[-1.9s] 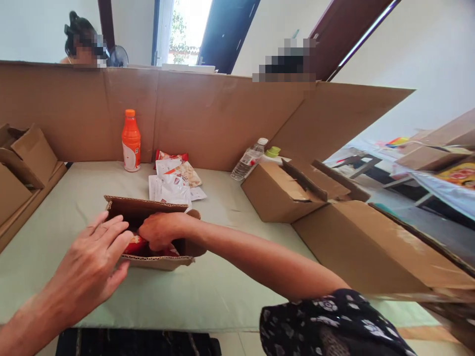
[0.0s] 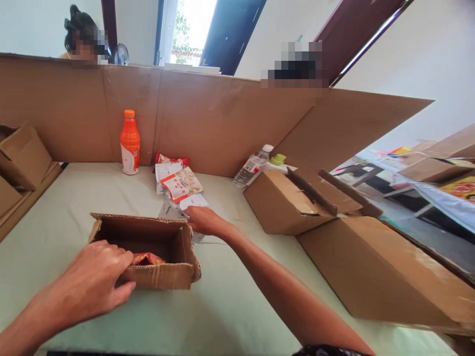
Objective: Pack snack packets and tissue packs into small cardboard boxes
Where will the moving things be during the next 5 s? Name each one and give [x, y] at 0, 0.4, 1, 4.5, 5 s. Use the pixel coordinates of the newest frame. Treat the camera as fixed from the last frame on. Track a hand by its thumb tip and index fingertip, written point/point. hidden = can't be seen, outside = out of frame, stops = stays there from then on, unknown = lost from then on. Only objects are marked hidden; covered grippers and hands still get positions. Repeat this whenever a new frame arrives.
white snack pouch with brown label: [178, 213] [275, 149] [124, 243] [138, 246] [138, 246]
left hand: [124, 278]/[126, 275] [127, 279]/[121, 279] [113, 279]/[122, 279] unknown
right hand: [189, 222]/[184, 219] [238, 184]/[232, 200] [153, 248]/[146, 246] [195, 187]/[189, 179] [182, 183]/[179, 175]

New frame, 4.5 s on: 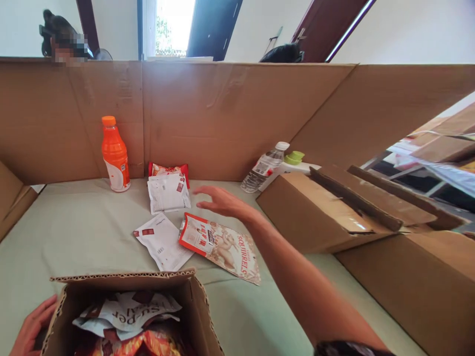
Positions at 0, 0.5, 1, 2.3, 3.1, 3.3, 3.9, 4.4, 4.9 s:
small cardboard box with clear tape: hidden hidden hidden outside outside outside outside [133, 343] [101, 313]
white snack pouch with brown label: [168, 191] [167, 195] [210, 162] outside outside outside outside hidden hidden
right hand: [198, 204]/[189, 194] [182, 199]/[177, 190] [213, 191]/[213, 196] outside/[202, 313] outside/[156, 323] outside/[151, 325] outside/[153, 322] outside/[152, 333] outside/[132, 305]

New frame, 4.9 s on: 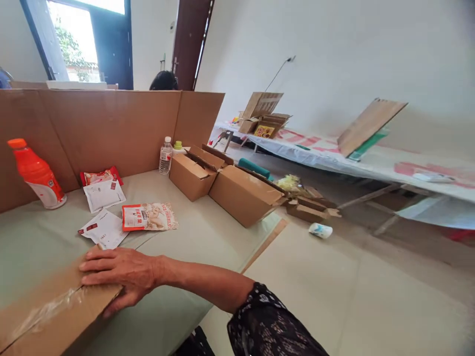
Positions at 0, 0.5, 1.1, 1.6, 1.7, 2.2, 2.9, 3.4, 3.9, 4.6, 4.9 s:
small cardboard box with clear tape: [56, 307] [184, 268] [228, 200] [227, 216] stops
orange and cream Three Squirrels nut pouch: [149, 218] [149, 218] [149, 218] [149, 223] [145, 221] [134, 226] [136, 227] [125, 223] [127, 310] [105, 304] [128, 349]
right hand: [101, 318]/[82, 285] [222, 292]/[209, 254] [234, 209]/[246, 199] [166, 239]/[161, 221] [151, 232]/[148, 217] [125, 232]/[125, 223] [127, 231]/[123, 225] [140, 223]/[132, 220] [151, 304]/[130, 320] [132, 287]/[129, 290] [163, 343]/outside

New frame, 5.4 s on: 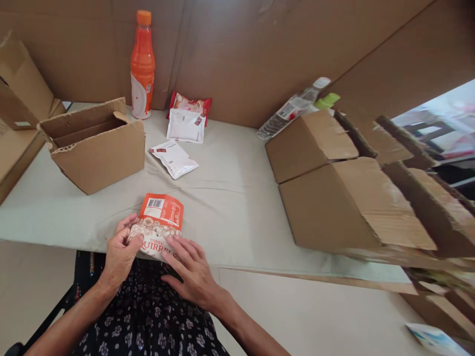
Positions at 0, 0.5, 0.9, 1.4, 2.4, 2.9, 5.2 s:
small cardboard box with torn flaps: [96, 146] [96, 146] [96, 146] [98, 155] [118, 170] [112, 169] [111, 170]
white snack pouch with brown label: [174, 158] [174, 158] [174, 158] [174, 158] hidden [170, 157] [122, 171]
white snack pouch with brown label: [186, 126] [186, 126] [186, 126] [186, 126] [186, 126] [186, 126] [186, 143]
orange and cream Three Squirrels nut pouch: [157, 227] [160, 225] [162, 217] [115, 6] [108, 172] [136, 174] [136, 174]
left hand: [141, 233]/[140, 243] [134, 232]/[144, 231] [130, 224]/[132, 210] [71, 176]/[87, 175] [94, 186]/[104, 180] [87, 188]/[108, 190] [91, 193]/[109, 183]
right hand: [170, 266]/[165, 252] [173, 234]/[160, 229] [173, 215]/[159, 213] [129, 47]/[116, 41] [115, 167]/[111, 171] [171, 161]/[177, 152] [191, 134]/[192, 134]

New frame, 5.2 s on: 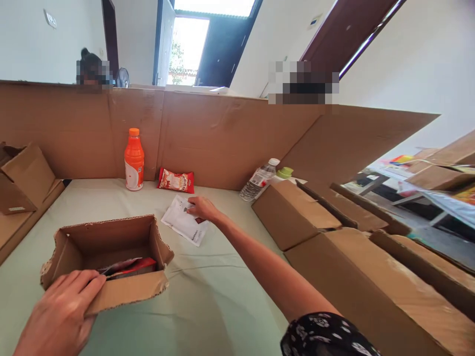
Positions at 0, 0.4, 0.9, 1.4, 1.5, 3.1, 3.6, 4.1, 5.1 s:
small cardboard box with torn flaps: [108, 263] [117, 261] [114, 267] [111, 266] [113, 266] [217, 272] [268, 201] [270, 214] [270, 214]
white snack pouch with brown label: [185, 220] [184, 168] [110, 277] [110, 271] [110, 271] hidden hidden hidden hidden
small pink and white packet: hidden [190, 214] [190, 214] [190, 214] [190, 214] [190, 214] [190, 214] [190, 214] [178, 206]
left hand: [81, 305]/[104, 284] [86, 307]/[104, 295] [82, 310]/[102, 289] [70, 303]/[55, 267] [67, 298]/[65, 273] [177, 273]/[176, 249] [276, 240]/[272, 226] [236, 288]/[245, 274] [23, 168]/[16, 175]
right hand: [187, 209]/[188, 210] [191, 187]/[188, 183] [129, 250]/[106, 257] [158, 282]/[149, 252] [144, 294]/[138, 264] [255, 325]/[256, 288] [272, 217]/[281, 203] [284, 253]/[288, 236] [177, 219]/[177, 208]

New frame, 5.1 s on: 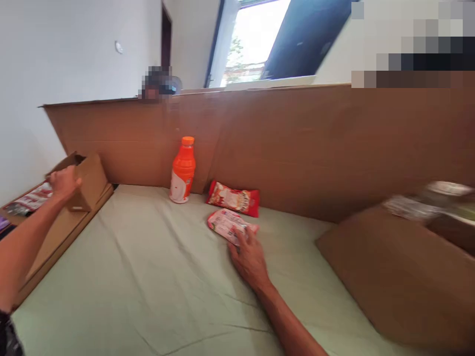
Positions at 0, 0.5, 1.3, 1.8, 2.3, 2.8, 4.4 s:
small open cardboard box with ragged edges: [82, 180] [112, 218] [170, 290] [166, 311] [185, 286] [204, 351] hidden
small red snack packet: [233, 198] [233, 198] [233, 198] [228, 192] [319, 267] outside [211, 305]
small pink and white packet: [232, 226] [227, 221] [221, 232] [225, 233] stops
right hand: [229, 241]/[229, 228] [232, 237]/[229, 224] [237, 250]/[228, 239] [238, 195]/[235, 185] [311, 269]/[319, 268] [342, 351]/outside [258, 245]/[246, 228]

